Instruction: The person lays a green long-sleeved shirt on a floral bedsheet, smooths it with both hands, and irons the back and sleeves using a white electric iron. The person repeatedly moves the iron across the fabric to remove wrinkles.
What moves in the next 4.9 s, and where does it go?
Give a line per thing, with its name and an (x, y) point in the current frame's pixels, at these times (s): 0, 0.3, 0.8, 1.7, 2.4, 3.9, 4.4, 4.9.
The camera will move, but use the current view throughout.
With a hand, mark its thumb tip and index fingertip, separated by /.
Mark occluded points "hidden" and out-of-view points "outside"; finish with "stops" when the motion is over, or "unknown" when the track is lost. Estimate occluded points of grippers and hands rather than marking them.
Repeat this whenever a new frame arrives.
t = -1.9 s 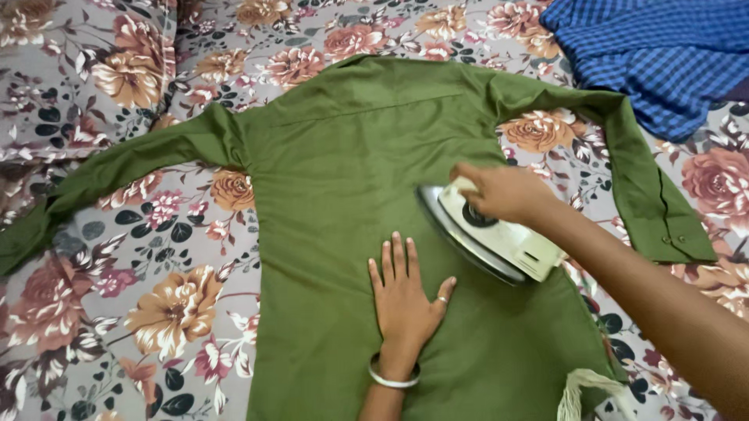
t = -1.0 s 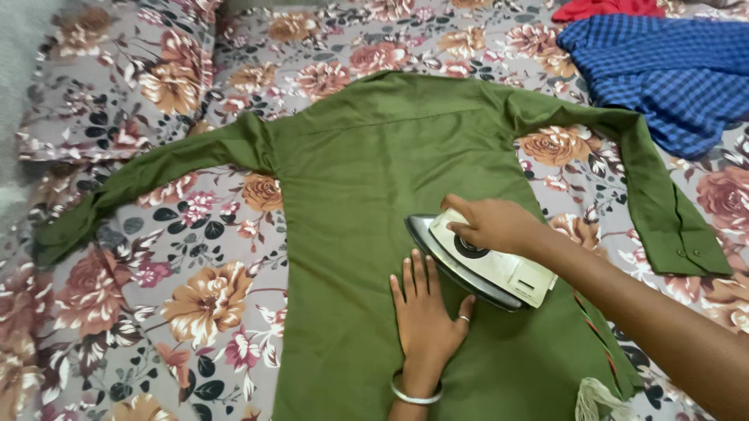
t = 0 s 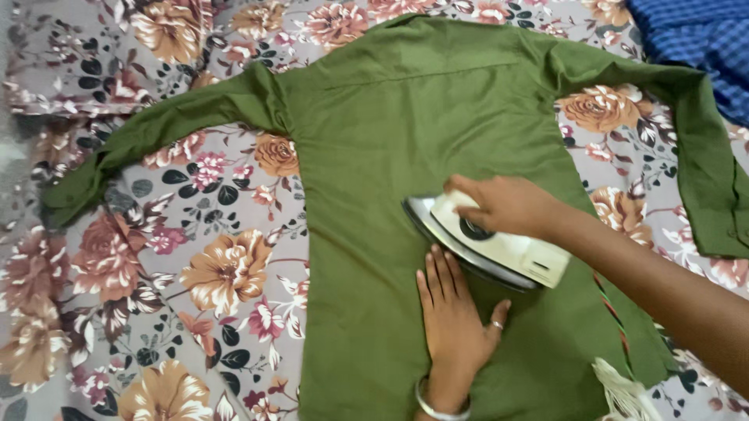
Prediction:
white electric iron: (487, 239) (477, 238) (466, 244) (418, 252) (395, 266) (368, 314) (449, 329) (380, 362)
left hand: (507, 300)/(443, 255) (501, 309)/(440, 267) (451, 306)/(393, 271) (442, 309)/(378, 279) (430, 326)/(366, 295) (298, 364)/(288, 348) (344, 337)/(305, 293) (303, 372)/(269, 349)
right hand: (456, 213)/(451, 191) (446, 200)/(451, 178) (433, 210)/(436, 186) (386, 225)/(387, 202) (359, 247)/(352, 225) (321, 293)/(316, 269) (414, 302)/(409, 269) (339, 352)/(331, 322)

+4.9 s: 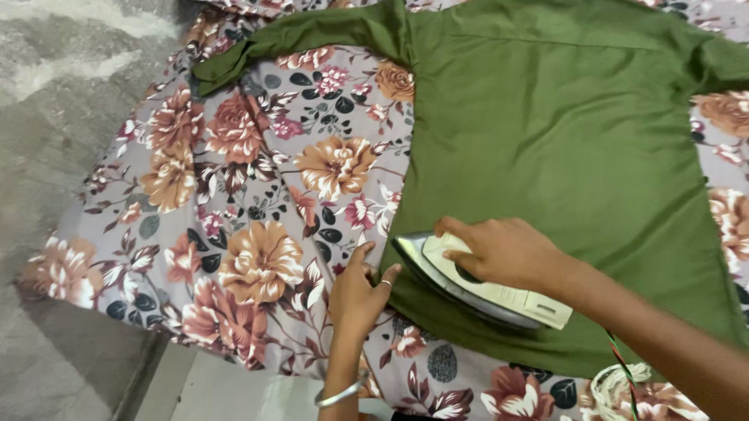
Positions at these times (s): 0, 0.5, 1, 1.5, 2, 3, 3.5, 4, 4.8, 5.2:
white electric iron: (483, 280) (467, 295) (453, 290) (556, 275) (621, 299) (681, 267) (713, 294) (732, 258) outside outside
left hand: (398, 273)/(371, 246) (373, 281)/(369, 261) (389, 270)/(363, 250) (497, 283)/(467, 240) (522, 303)/(479, 242) (577, 291)/(552, 244) (644, 317)/(618, 258) (671, 363)/(638, 280) (672, 307)/(649, 250) (673, 308)/(650, 250)
right hand: (449, 259)/(444, 234) (428, 269)/(422, 242) (407, 253)/(406, 225) (531, 231)/(539, 208) (595, 254)/(605, 229) (672, 208)/(692, 191) (702, 234)/(721, 214) (729, 196)/outside outside outside

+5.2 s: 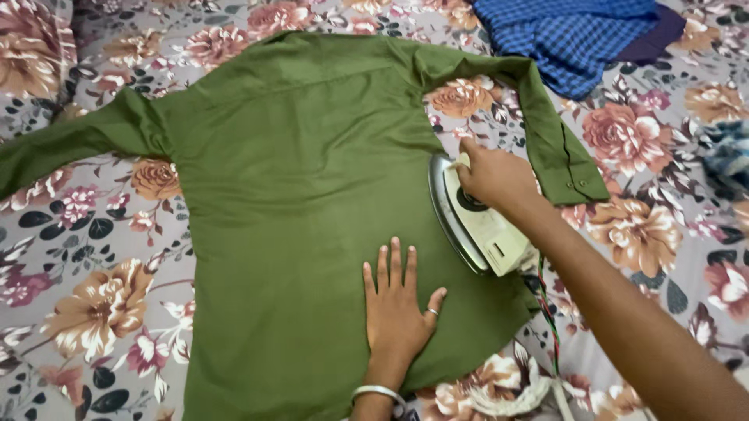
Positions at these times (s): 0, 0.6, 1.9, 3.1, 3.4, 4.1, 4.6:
white electric iron: (481, 215) (477, 222) (432, 261) (408, 309) (370, 320) (276, 387) (304, 392)
left hand: (442, 289)/(407, 247) (442, 296)/(408, 253) (404, 300)/(342, 257) (328, 373)/(263, 329) (296, 398)/(207, 368) (167, 419)/(138, 403) (222, 386)/(190, 357)
right hand: (456, 167)/(467, 150) (446, 183)/(453, 166) (402, 234)/(399, 209) (396, 302)/(390, 260) (356, 318)/(356, 272) (259, 387)/(273, 339) (286, 391)/(296, 336)

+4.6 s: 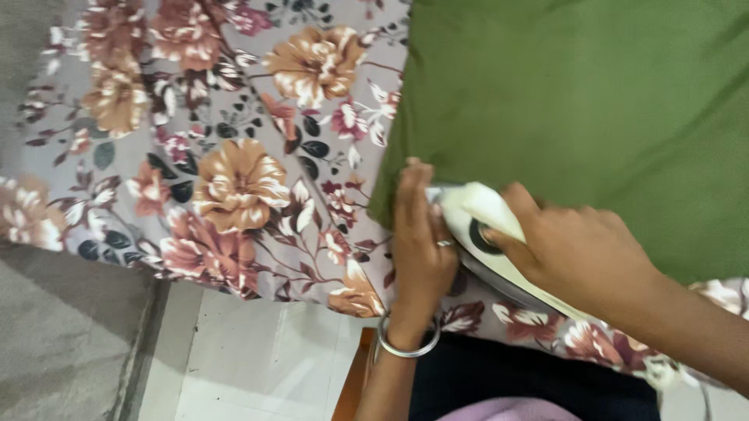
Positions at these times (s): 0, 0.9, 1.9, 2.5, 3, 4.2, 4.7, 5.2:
white electric iron: (503, 251) (661, 278) outside outside outside outside outside (733, 22)
left hand: (433, 206)/(417, 165) (598, 274)/(554, 191) (690, 277)/(674, 215) (703, 289)/(688, 224) (681, 247)/(665, 183) (592, 3)/outside (595, 4)/outside outside
right hand: (490, 240)/(512, 197) (668, 262)/(666, 201) outside outside outside outside outside outside

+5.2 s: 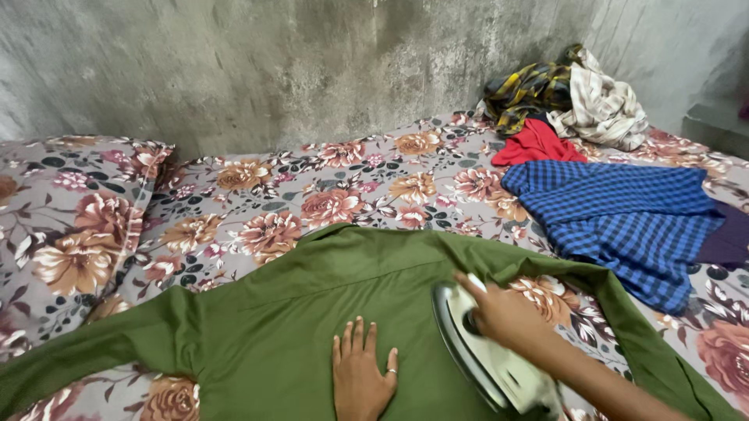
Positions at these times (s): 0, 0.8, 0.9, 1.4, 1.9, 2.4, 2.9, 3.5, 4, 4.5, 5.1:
white electric iron: (491, 346) (530, 379) (513, 368) outside outside outside outside (420, 410) (379, 379) (333, 338) (300, 352)
left hand: (393, 351)/(370, 323) outside/(450, 378) outside/(459, 393) outside/(449, 404) outside outside outside outside outside/(320, 413) outside/(298, 411) outside/(295, 409)
right hand: (476, 315)/(459, 272) (514, 345)/(494, 297) (496, 336)/(477, 287) (532, 382)/(513, 328) (522, 405)/(498, 350) (494, 399)/(467, 351) (445, 396)/(420, 356) (387, 369)/(375, 340) (347, 339)/(341, 314) (302, 303)/(300, 278) (262, 320)/(257, 299)

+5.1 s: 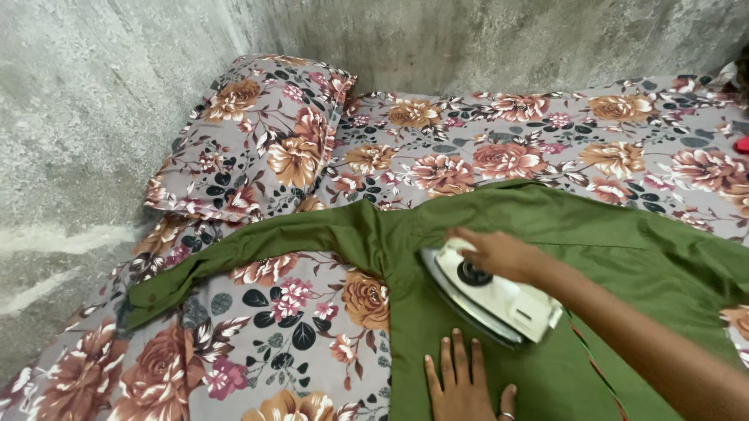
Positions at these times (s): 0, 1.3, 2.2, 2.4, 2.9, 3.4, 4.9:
white electric iron: (489, 292) (465, 308) (463, 378) outside outside outside outside
left hand: (509, 386)/(468, 340) (455, 363)/(402, 334) outside/(416, 405) outside/(415, 417) outside/(410, 414) outside/(417, 409) outside/(543, 416)
right hand: (460, 252)/(452, 233) (432, 274)/(423, 248) (430, 340)/(421, 307) (476, 398)/(457, 360) (460, 403)/(440, 356) (437, 385)/(422, 337) (644, 418)/(619, 356)

